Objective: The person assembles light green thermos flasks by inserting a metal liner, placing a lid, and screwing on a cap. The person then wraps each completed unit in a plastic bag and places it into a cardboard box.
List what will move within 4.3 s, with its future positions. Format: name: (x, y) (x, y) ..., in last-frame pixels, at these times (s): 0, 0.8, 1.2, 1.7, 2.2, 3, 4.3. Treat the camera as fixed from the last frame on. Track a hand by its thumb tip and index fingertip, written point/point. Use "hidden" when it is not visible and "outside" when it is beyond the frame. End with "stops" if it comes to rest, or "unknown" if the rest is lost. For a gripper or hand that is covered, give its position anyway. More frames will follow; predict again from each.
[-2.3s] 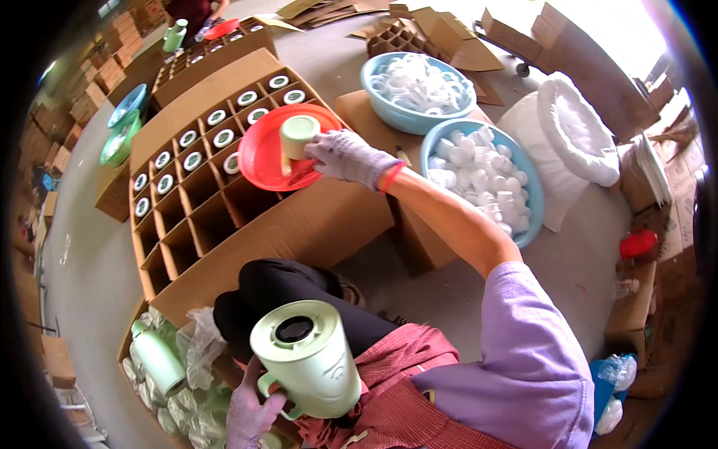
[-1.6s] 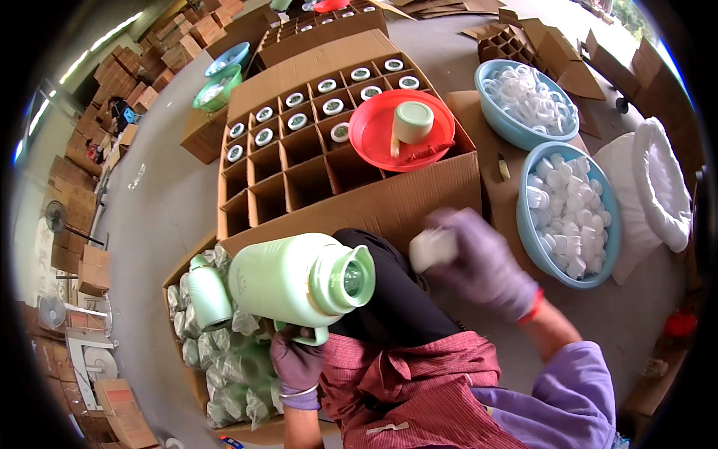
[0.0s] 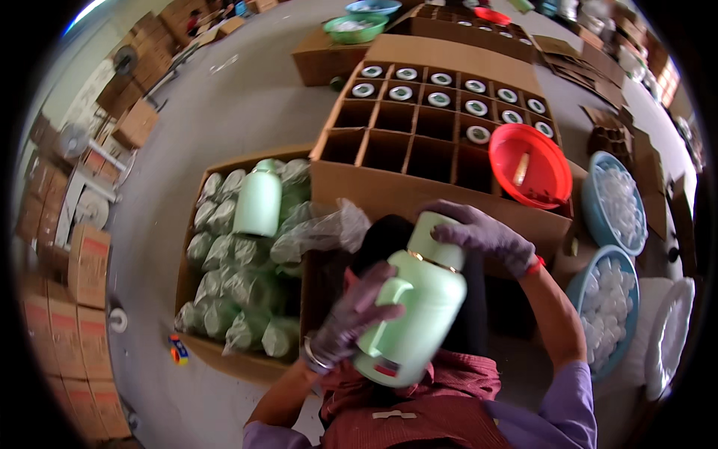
light green thermos flask: (413, 309) (417, 335) (420, 335) (420, 335) (415, 335) (303, 354) (281, 306)
light green cup cap: (439, 239) (425, 280) (425, 280) (425, 280) hidden hidden hidden
clear plastic bag: (322, 230) (334, 228) (304, 184) (411, 221) (422, 298) (300, 362) (280, 302)
left hand: (395, 336)/(401, 307) (307, 251)/(301, 248) (322, 191)/(323, 175) (380, 276)/(385, 258) (392, 384)/(373, 354) (299, 381)/(301, 363) (248, 240)/(254, 238)
right hand: (433, 235)/(421, 217) (428, 270)/(417, 244) (347, 222)/(343, 153) (486, 244)/(493, 222) (457, 383)/(455, 373) (370, 363)/(368, 352) (313, 240)/(319, 208)

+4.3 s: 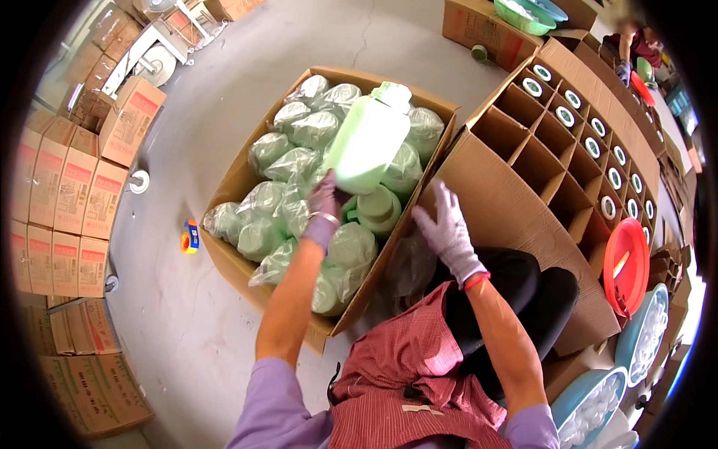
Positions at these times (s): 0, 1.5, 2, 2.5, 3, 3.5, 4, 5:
small knife with wooden handle: (620, 264) (620, 264) (606, 263) (619, 255) (592, 334) (567, 326) (542, 317) (543, 378)
light green thermos flask: (368, 139) (301, 263) stops
light green thermos flask: (376, 218) (372, 207) (368, 200) (524, 267) (601, 373) (638, 308) (625, 285) (651, 316)
light green cup cap: (376, 203) (581, 191) (636, 273) (640, 279) stops
left hand: (330, 169)/(336, 168) (368, 192)/(352, 183) (368, 204)/(347, 200) (403, 202)/(379, 106) (530, 366)/(582, 274) (551, 317)/(613, 298) (552, 304)/(574, 293) (570, 311)/(595, 283)
right hand: (415, 211)/(437, 179) (560, 216)/(570, 207) (617, 243)/(619, 238) (612, 269)/(617, 252) (583, 373)/(605, 322) (577, 349)/(596, 316) (546, 346)/(533, 333) (559, 344)/(552, 355)

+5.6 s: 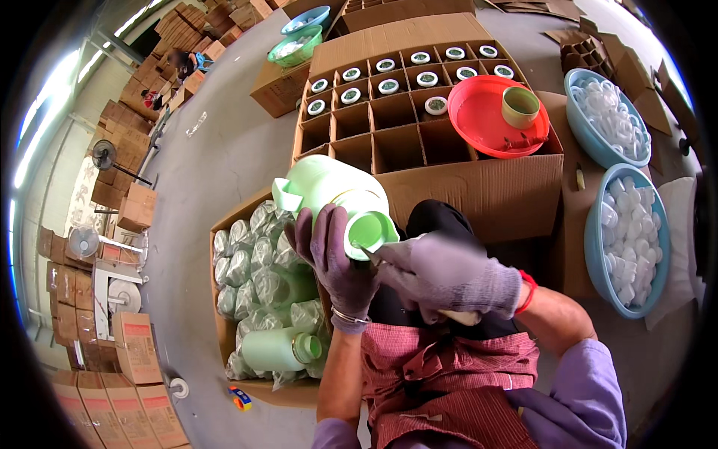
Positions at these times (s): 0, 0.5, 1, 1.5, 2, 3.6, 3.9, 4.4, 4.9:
small knife with wooden handle: (381, 263) (503, 123) stops
light green thermos flask: (337, 202) (353, 188) (417, 331) (416, 305) (415, 277) (403, 305) (405, 303) (415, 267) (413, 288)
round green thermos base: hidden hidden (399, 288) (404, 284) (410, 279) (352, 177) (369, 159) stops
silver thermos liner: (388, 86) (388, 86) (388, 86) (388, 86) (388, 86) (388, 86) (388, 86) (395, 93) (329, 108)
left hand: (379, 236)/(338, 208) (314, 263)/(297, 232) (384, 284)/(393, 268) (341, 282)/(359, 267) (347, 276)/(372, 273) (371, 238)/(373, 208) (412, 290)/(425, 271) (419, 278)/(429, 245) (311, 175)/(337, 151)
right hand: (382, 274)/(389, 285) (427, 138)/(424, 115) (408, 330)/(402, 316) (452, 264)/(445, 260) (453, 270)/(444, 245) (367, 168)/(361, 164) (355, 156)/(379, 141) (390, 101)/(384, 89) (365, 95)/(342, 59)

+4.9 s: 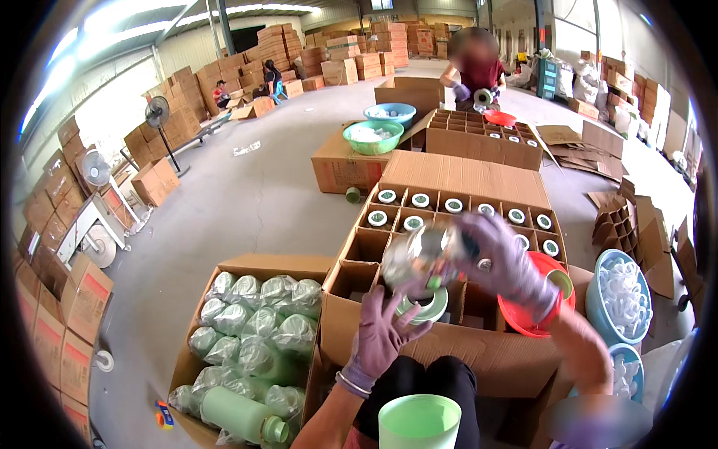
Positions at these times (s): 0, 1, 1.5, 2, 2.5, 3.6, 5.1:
light green thermos flask: (420, 427) outside outside outside (348, 439) (410, 447) outside
round green thermos base: (423, 303) (423, 303) (423, 303) (423, 303) (423, 303) (413, 298) (486, 446)
silver thermos liner: (424, 256) (395, 415) (384, 434) outside (368, 439) (410, 436) hidden
left hand: (370, 300)/(398, 284) (391, 430)/(395, 379) outside/(321, 431) (334, 445)/(336, 421) (340, 433)/(347, 411) (408, 394)/(406, 381) (419, 440)/(428, 441)
right hand: (459, 258)/(457, 217) outside/(466, 422) outside/(398, 430) outside/(376, 432) outside/(392, 411) (419, 310)/(405, 286) outside/(512, 433)

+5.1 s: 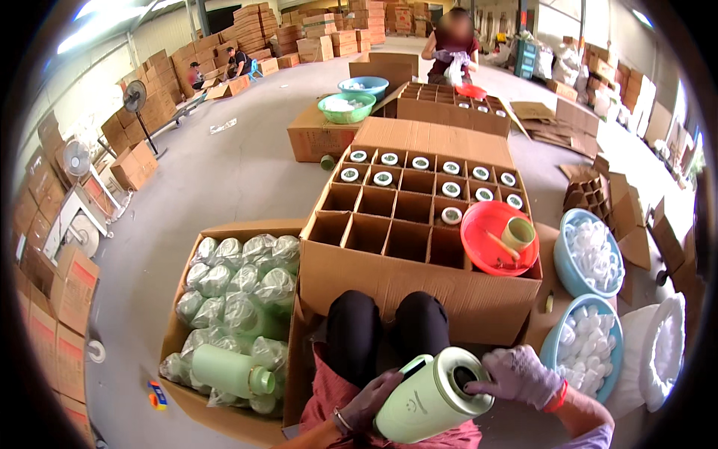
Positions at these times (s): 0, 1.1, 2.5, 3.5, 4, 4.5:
red wrench tool: (508, 266) (508, 266) (478, 272) (475, 238) (495, 262) (495, 262)
light green thermos flask: (430, 398) (429, 347) (353, 334) (391, 376) (348, 358) (390, 315)
round green thermos base: (464, 381) (479, 348) (373, 323) (403, 345) (325, 296) hidden
left hand: (399, 379)/(408, 382) (406, 349)/(417, 334) (322, 303)/(329, 312) (354, 379)/(359, 347) (319, 362)/(323, 341) (353, 345)/(366, 339)
right hand: (466, 392)/(489, 368) (475, 315)/(450, 304) (466, 277)/(466, 272) (484, 249)/(485, 239) (558, 333)/(564, 321) (463, 339)/(479, 301)

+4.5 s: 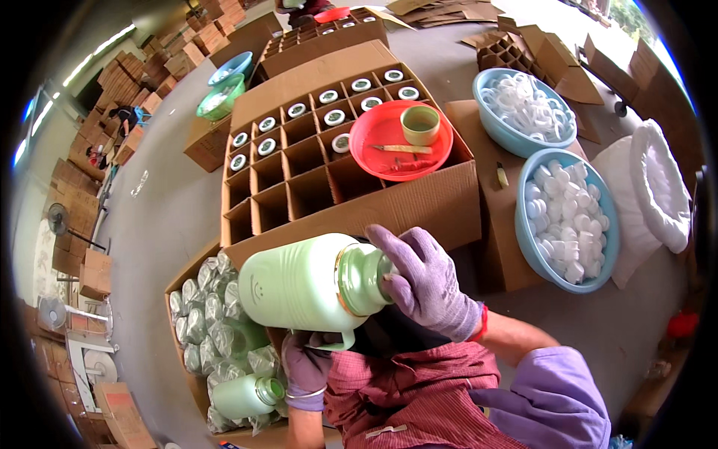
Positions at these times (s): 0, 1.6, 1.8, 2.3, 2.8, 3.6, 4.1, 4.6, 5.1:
light green thermos flask: (311, 283) (333, 325) (369, 327) (372, 355) (372, 354) (372, 354) (372, 354) (387, 353) (236, 362)
light green cup cap: (420, 125) (362, 236) (348, 255) (337, 313) (334, 306) (334, 306) (334, 306) hidden hidden
clear plastic bag: hidden (224, 341) (224, 341) (224, 341) (212, 331) (244, 228) (330, 282) (386, 327) (242, 367)
left hand: (301, 325)/(311, 313) (272, 340)/(291, 313) (334, 345)/(329, 320) (314, 382)/(315, 360) (194, 329)/(200, 329) (286, 269)/(270, 262) (329, 359)/(317, 335) (333, 368)/(326, 340) (278, 382)/(279, 389)
right hand: (382, 282)/(377, 232) (342, 214)/(329, 234) (321, 244)/(322, 249) (335, 325)/(314, 310) (310, 268)/(298, 256) (288, 215)/(286, 209) (415, 325)/(405, 313) (454, 382)/(447, 375) (258, 324)/(240, 325)

